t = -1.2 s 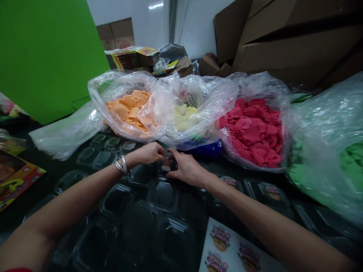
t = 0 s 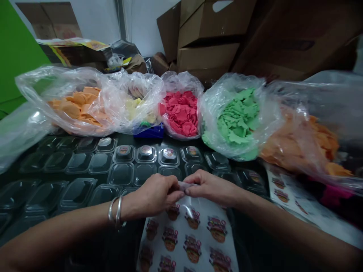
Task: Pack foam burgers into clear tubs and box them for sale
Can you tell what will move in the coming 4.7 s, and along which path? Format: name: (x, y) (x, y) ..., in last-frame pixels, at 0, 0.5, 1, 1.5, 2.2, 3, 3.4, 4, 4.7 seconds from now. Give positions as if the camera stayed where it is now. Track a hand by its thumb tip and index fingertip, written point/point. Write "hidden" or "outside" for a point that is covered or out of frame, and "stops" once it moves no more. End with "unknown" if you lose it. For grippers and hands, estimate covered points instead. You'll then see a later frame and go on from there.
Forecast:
white sheet of burger stickers: (187, 236) (185, 228) (183, 226) (180, 227) (177, 224) (174, 211) (162, 205) stops
burger logo sticker: (180, 187) (177, 188) (175, 186) (172, 188) (168, 190) (151, 186) (146, 183) (118, 167) (97, 151)
left hand: (180, 194)/(177, 196) (171, 191)/(173, 200) (171, 195)/(169, 201) (164, 194)/(167, 200) (161, 195)/(166, 202) (145, 183)/(150, 188) (137, 178)/(142, 184) (113, 167)/(111, 169) (91, 158)/(94, 151)
right hand: (185, 194)/(189, 200) (182, 194)/(192, 198) (176, 187)/(181, 196) (174, 191)/(178, 200) (173, 195)/(176, 205) (187, 177)/(180, 173) (138, 166)/(149, 184) (121, 167)/(120, 169) (91, 154)/(96, 155)

